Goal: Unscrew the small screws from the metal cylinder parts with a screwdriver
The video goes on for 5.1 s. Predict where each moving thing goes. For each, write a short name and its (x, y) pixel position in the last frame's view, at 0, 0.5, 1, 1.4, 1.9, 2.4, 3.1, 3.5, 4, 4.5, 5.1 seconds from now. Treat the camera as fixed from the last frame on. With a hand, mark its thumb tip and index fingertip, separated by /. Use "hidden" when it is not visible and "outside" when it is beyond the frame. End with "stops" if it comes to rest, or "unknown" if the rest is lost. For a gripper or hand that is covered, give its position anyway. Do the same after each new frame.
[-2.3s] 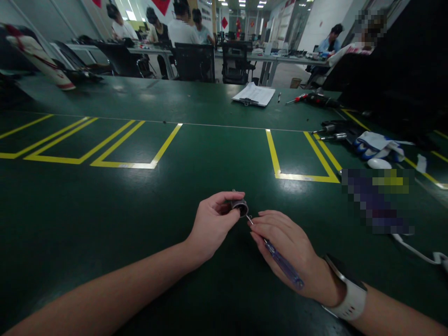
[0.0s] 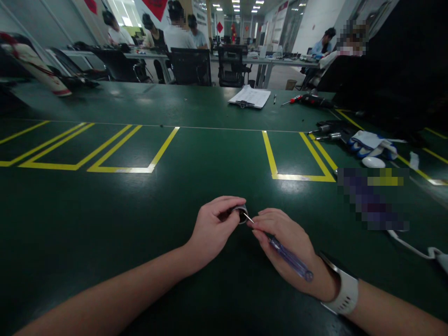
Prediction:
purple-handled screwdriver: (279, 247) (286, 234) (279, 210) (261, 180) (254, 192) (246, 189) (243, 187) (246, 192) (247, 191) (246, 186) (256, 186)
metal cylinder part with shaft: (239, 214) (233, 200) (214, 177) (215, 168) (221, 181) stops
left hand: (240, 210)/(250, 203) (237, 208)/(240, 189) (216, 184)/(220, 170) (223, 175)/(219, 163) (230, 186)/(226, 183) (234, 184)/(225, 183) (231, 182)/(224, 184) (226, 178)/(223, 182) (230, 181)/(223, 183) stops
right hand: (257, 237)/(248, 231) (262, 225)/(256, 223) (260, 205)/(259, 213) (261, 169)/(247, 178) (242, 190)/(240, 192) (246, 184)/(244, 188) (248, 183)/(246, 188) (243, 189)/(238, 192) (244, 187)/(241, 191) (250, 182)/(248, 187) (256, 181)/(257, 187)

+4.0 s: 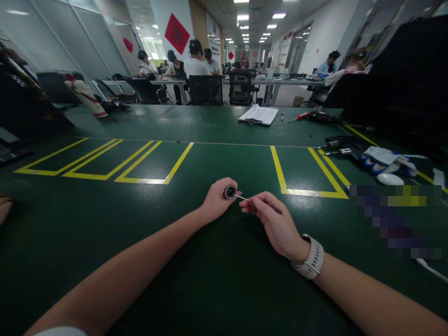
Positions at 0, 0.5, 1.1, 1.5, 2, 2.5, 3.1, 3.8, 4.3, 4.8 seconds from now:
purple-handled screwdriver: (258, 203) (256, 199) (266, 199) (266, 203) (270, 205) (272, 204) (265, 205) (262, 199) (260, 198) (259, 204)
right hand: (255, 199)/(252, 203) (260, 195)/(259, 199) (266, 195)/(267, 200) (260, 198)/(261, 205) (264, 199)/(266, 208) (266, 200)/(269, 209) (257, 201)/(257, 210) (260, 192)/(261, 198) (259, 192)/(261, 199) (254, 199)/(254, 207)

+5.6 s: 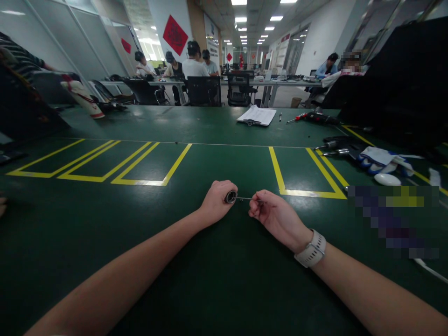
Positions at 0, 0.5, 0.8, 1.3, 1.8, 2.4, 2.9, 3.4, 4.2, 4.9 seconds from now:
purple-handled screwdriver: (258, 200) (265, 200) (268, 200) (265, 201) (265, 202) (258, 209) (259, 209) (262, 201) stops
right hand: (257, 193)/(256, 200) (263, 194)/(267, 201) (265, 194)/(268, 201) (260, 196)/(263, 204) (260, 197)/(260, 205) (249, 206)/(249, 215) (250, 206)/(250, 215) (259, 195)/(258, 202) stops

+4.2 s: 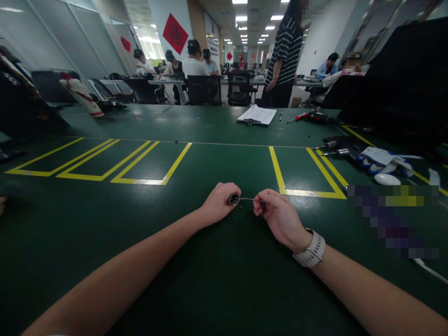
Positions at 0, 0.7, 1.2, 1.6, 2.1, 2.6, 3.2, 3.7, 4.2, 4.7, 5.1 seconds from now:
purple-handled screwdriver: (262, 201) (262, 201) (262, 206) (262, 201) (263, 206) (263, 201) (263, 203) (266, 201) (269, 202) stops
right hand: (260, 194)/(259, 200) (259, 195)/(260, 202) (254, 202)/(253, 211) (260, 195)/(261, 202) (256, 201)/(254, 211) (261, 195)/(261, 201) (259, 198)/(259, 205) (265, 195)/(267, 202) (268, 195)/(272, 202) (269, 191)/(271, 197) (271, 194)/(272, 202)

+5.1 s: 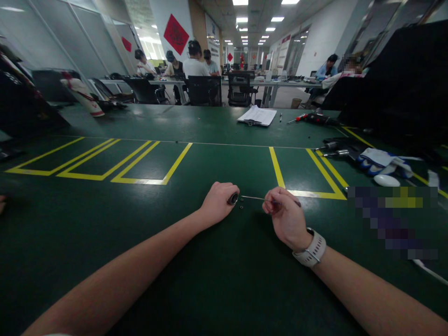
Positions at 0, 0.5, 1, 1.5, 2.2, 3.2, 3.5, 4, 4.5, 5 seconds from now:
purple-handled screwdriver: (272, 200) (266, 203) (268, 203) (270, 204) (271, 204) (269, 193) (245, 200) (241, 180) (296, 163) (321, 144)
metal cylinder part with shaft: (233, 199) (233, 198) (233, 198) (233, 198) (229, 198) (231, 200) (227, 204) (235, 188) (288, 170) (293, 174)
left hand: (235, 199)/(236, 200) (235, 199)/(237, 199) (236, 199)/(237, 199) (236, 199)/(236, 198) (235, 204)/(235, 199) (242, 201)/(243, 202) (222, 177)/(227, 180) (220, 176)/(222, 178) (223, 179)/(225, 182) (224, 178)/(225, 181)
right hand: (271, 194)/(273, 202) (262, 196)/(262, 204) (267, 197)/(269, 204) (265, 199)/(266, 206) (266, 197)/(267, 205) (264, 189)/(264, 193) (233, 206)/(234, 200) (240, 194)/(236, 191) (287, 173)/(287, 171) (314, 157)/(313, 153)

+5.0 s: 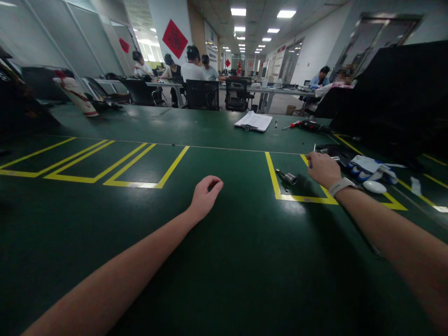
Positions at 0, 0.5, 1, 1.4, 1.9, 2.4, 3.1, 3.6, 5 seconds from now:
purple-handled screwdriver: (314, 152) (315, 154) (315, 155) (277, 177) (226, 227) (258, 232) (251, 238) (252, 235) (252, 233)
metal cylinder part with shaft: (335, 160) (335, 160) (338, 155) (301, 167) (211, 224) (208, 233) (209, 237) (209, 235) (211, 228)
left hand: (221, 183)/(222, 186) (221, 182)/(223, 185) (222, 183)/(223, 187) (232, 186)/(237, 191) (236, 191)/(241, 196) (230, 224)/(223, 210) (232, 222)/(226, 215) (233, 223)/(222, 222) (228, 217)/(219, 221)
right hand: (308, 164)/(307, 160) (312, 167)/(312, 162) (315, 170)/(313, 167) (282, 193)/(275, 192) (232, 256)/(227, 257) (254, 221)/(245, 226) (241, 237)/(237, 237) (246, 229)/(240, 232) (245, 227)/(240, 232)

